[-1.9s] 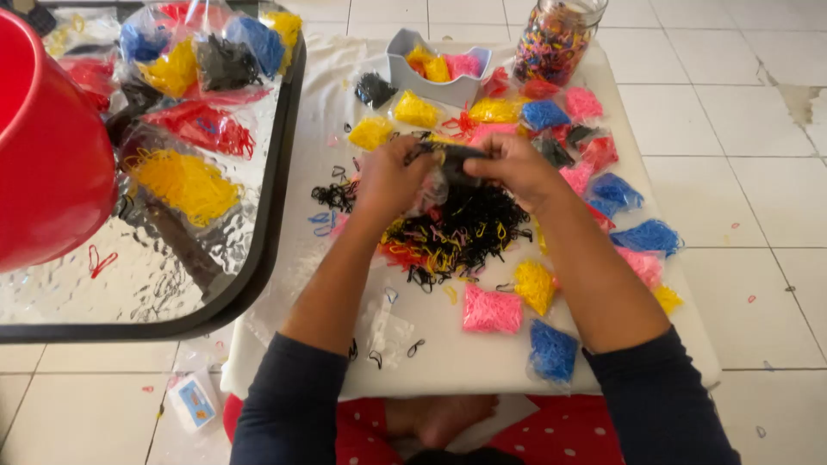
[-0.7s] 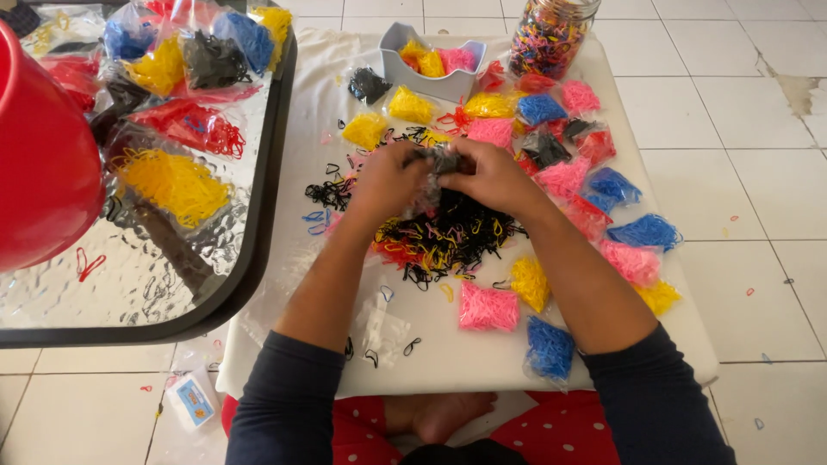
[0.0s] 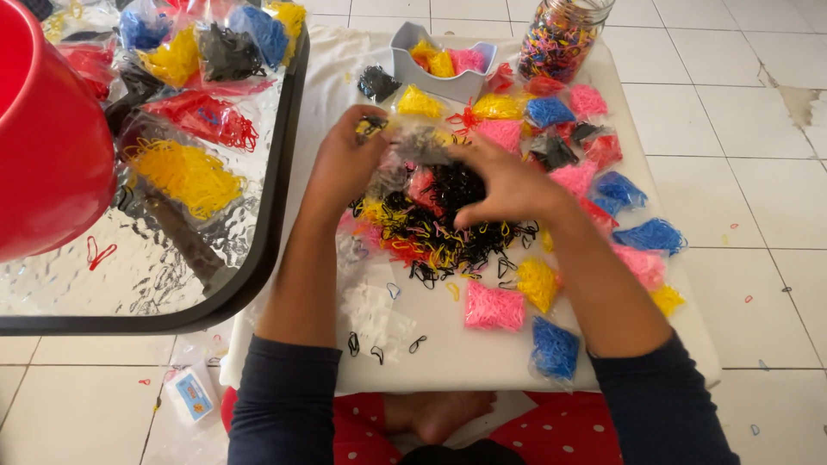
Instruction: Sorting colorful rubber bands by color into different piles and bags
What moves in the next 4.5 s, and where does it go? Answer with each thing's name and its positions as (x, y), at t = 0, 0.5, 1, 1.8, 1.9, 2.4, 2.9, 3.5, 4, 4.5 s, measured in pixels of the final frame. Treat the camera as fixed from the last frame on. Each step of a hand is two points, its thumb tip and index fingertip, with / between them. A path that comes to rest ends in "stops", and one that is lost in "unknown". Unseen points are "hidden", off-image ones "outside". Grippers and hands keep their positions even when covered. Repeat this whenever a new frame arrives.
clear packet of black rubber bands: (403, 137) (403, 140) (359, 246) hidden hidden hidden hidden hidden hidden hidden
clear outer plastic bag: hidden hidden (418, 180) (437, 188) (442, 191) (437, 167) (436, 181) (408, 163) (315, 308) (185, 353)
packet of red rubber bands: (424, 189) (457, 156) (420, 185) (438, 203) (443, 207) (439, 203) (439, 202) (436, 197) (454, 181) (456, 177)
left hand: (395, 145)/(391, 123) (391, 140)/(394, 130) (336, 244)/(345, 240) (413, 191)/(425, 141) (426, 184)/(425, 127) (407, 143)/(405, 128) (416, 149)/(420, 135) (405, 152)/(403, 150) (307, 313)/(307, 303) (175, 337)/(149, 325)
right hand: (451, 227)/(445, 149) (462, 188)/(460, 153) (424, 230)/(415, 160) (449, 205)/(428, 136) (446, 171)/(442, 157) (457, 147)/(480, 140) (441, 168)/(448, 159) (432, 220)/(450, 190) (472, 190)/(453, 165) (472, 188)/(457, 158)

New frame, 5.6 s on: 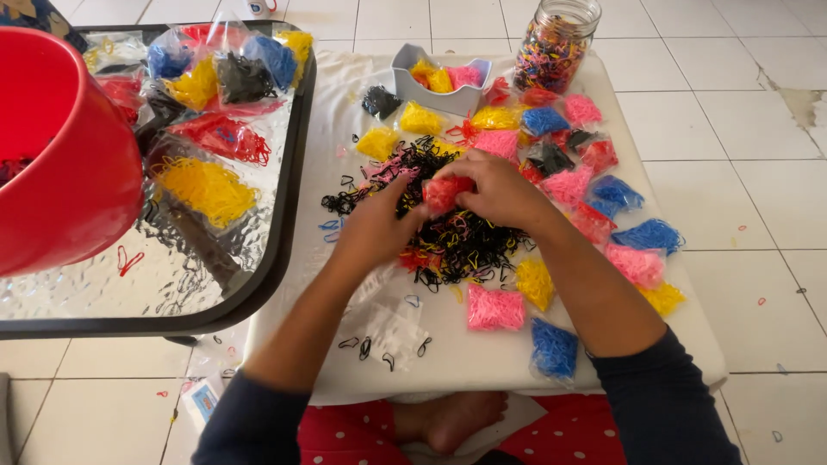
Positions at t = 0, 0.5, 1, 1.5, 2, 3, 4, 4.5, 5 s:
packet of red rubber bands: (446, 192) (447, 170) (443, 175) (441, 178) (450, 177) (443, 192) (439, 176) stops
left hand: (432, 212)/(410, 177) (434, 187)/(421, 186) (431, 184)/(409, 168) (411, 168)/(405, 160) (429, 182)/(381, 134) (445, 181)/(433, 177) (445, 165)/(428, 167) (426, 151)/(415, 139) (415, 156)/(433, 141)
right hand: (459, 202)/(441, 179) (447, 189)/(454, 144) (454, 175)/(460, 163) (459, 180)/(463, 172) (462, 167)/(463, 173) (444, 171)/(442, 167) (443, 190)/(449, 126) (449, 201)/(446, 141) (434, 193)/(437, 147)

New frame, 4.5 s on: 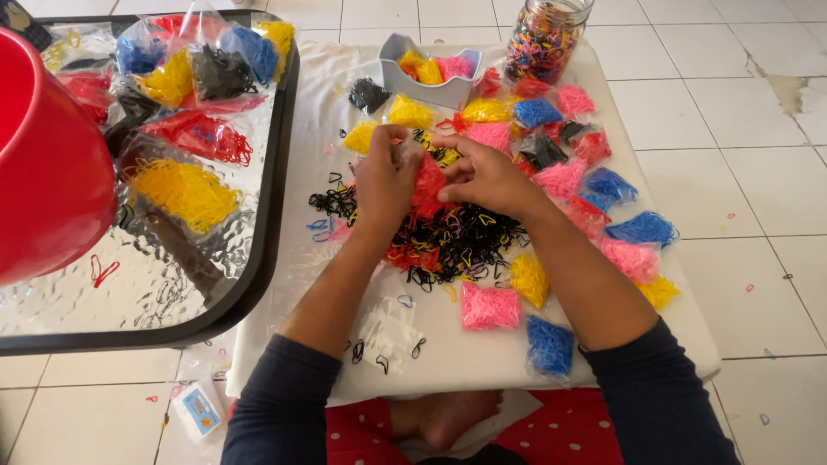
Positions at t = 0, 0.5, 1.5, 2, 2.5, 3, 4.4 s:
packet of red rubber bands: (425, 176) (425, 170) (368, 269) hidden hidden hidden hidden
packet of yellow rubber bands: hidden hidden hidden (480, 125) (448, 164) (427, 149) (470, 130)
left hand: (415, 149)/(402, 137) (404, 155)/(421, 139) (379, 285)/(383, 261) (395, 247)/(386, 217) (436, 136)/(443, 131) (404, 117)/(408, 116) (482, 115)/(446, 89)
right hand: (439, 200)/(435, 138) (423, 193)/(425, 145) (455, 140)/(455, 142) (480, 142)/(490, 121) (461, 172)/(454, 144) (444, 156)/(442, 144) (467, 157)/(466, 130)

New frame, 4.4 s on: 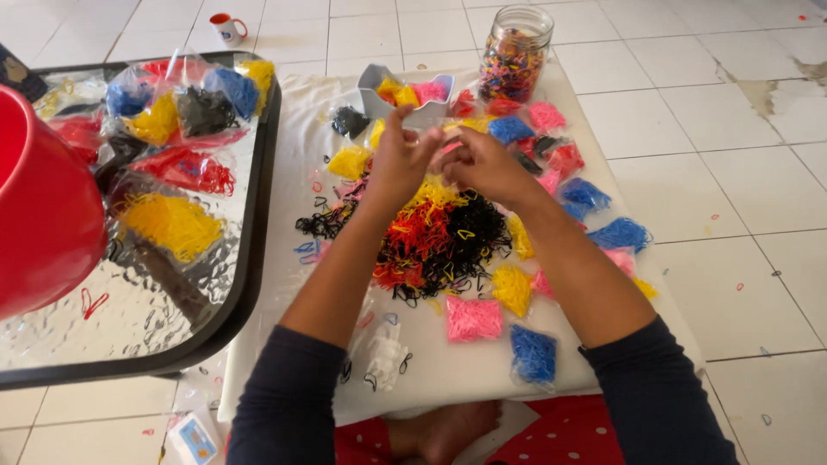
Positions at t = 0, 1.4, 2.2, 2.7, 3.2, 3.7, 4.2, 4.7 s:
pile of mixed rubber bands: (429, 235) (429, 235) (404, 229) (408, 221) (425, 218) stops
packet of pink rubber bands: (473, 319) (473, 319) (473, 319) (473, 319) (473, 319) (473, 319) (473, 319) (491, 324)
small packet of yellow rubber bands: (519, 235) (519, 235) (519, 235) (519, 235) (519, 235) (519, 235) (519, 235) (527, 218)
left hand: (448, 132)/(416, 110) (355, 320)/(354, 286) (399, 273)/(388, 179) (387, 253)/(372, 168) (413, 231)/(411, 183) (396, 223)/(392, 152) (423, 220)/(415, 197) (491, 339)/(507, 298)
right hand: (441, 172)/(439, 147) (304, 267)/(288, 239) (432, 245)/(403, 203) (428, 241)/(399, 175) (437, 224)/(414, 192) (442, 206)/(425, 167) (508, 222)/(524, 207) (533, 231)/(519, 202)

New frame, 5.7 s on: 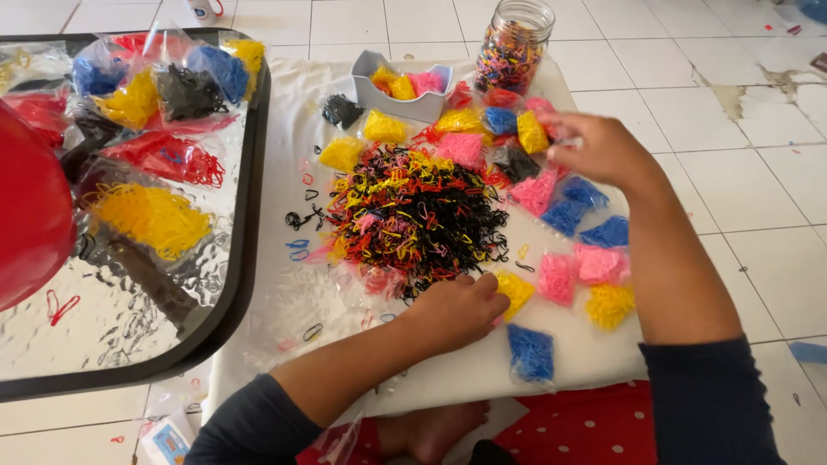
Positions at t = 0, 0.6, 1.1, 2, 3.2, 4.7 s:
packet of pink rubber bands: (495, 319) (512, 179) (510, 185) stops
packet of yellow rubber bands: (513, 293) (527, 157) (530, 139) stops
small packet of yellow rubber bands: (531, 132) (558, 127) stops
packet of pink rubber bands: (600, 265) (600, 265) (600, 265) (600, 265) (600, 265) (505, 142)
loose clear bag of red rubber bands: (459, 96) (459, 96) (479, 92) (432, 152) hidden hidden
left hand: (491, 320)/(493, 307) (525, 181)/(517, 172) (480, 120)/(487, 84) (386, 150)/(390, 143) (428, 235)/(410, 160) (436, 118)/(431, 98)
right hand: (549, 154)/(538, 117) (638, 215)/(630, 193) (615, 215)/(611, 190) (542, 137)/(547, 101) (532, 141)/(517, 103) (505, 151)/(508, 104)

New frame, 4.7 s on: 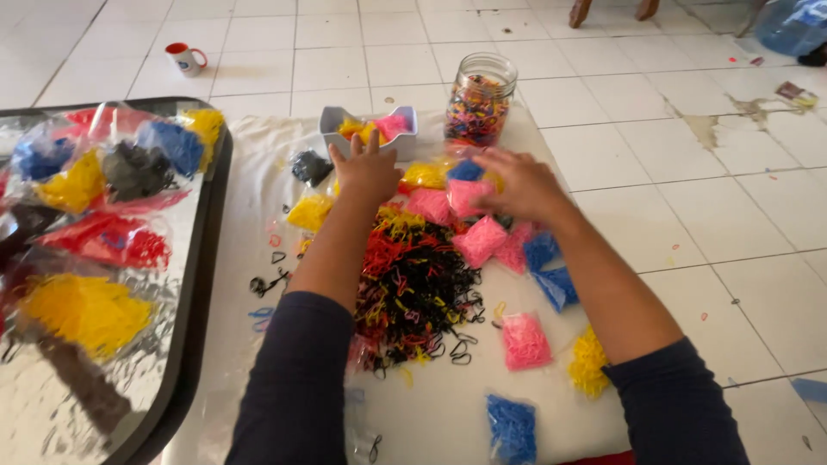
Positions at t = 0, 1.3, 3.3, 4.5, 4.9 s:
pile of mixed rubber bands: (407, 284) (407, 284) (407, 284) (380, 278) (371, 268)
packet of pink rubber bands: (469, 196) (412, 242) stops
grey plastic tray: (368, 133) (353, 145) stops
left hand: (401, 172)/(396, 151) (231, 432)/(219, 377) outside (360, 295)/(363, 236) (352, 291)/(354, 219)
right hand: (470, 206)/(472, 157) (481, 445)/(460, 408) (523, 285)/(512, 261) (394, 281)/(362, 243) (372, 291)/(355, 228)

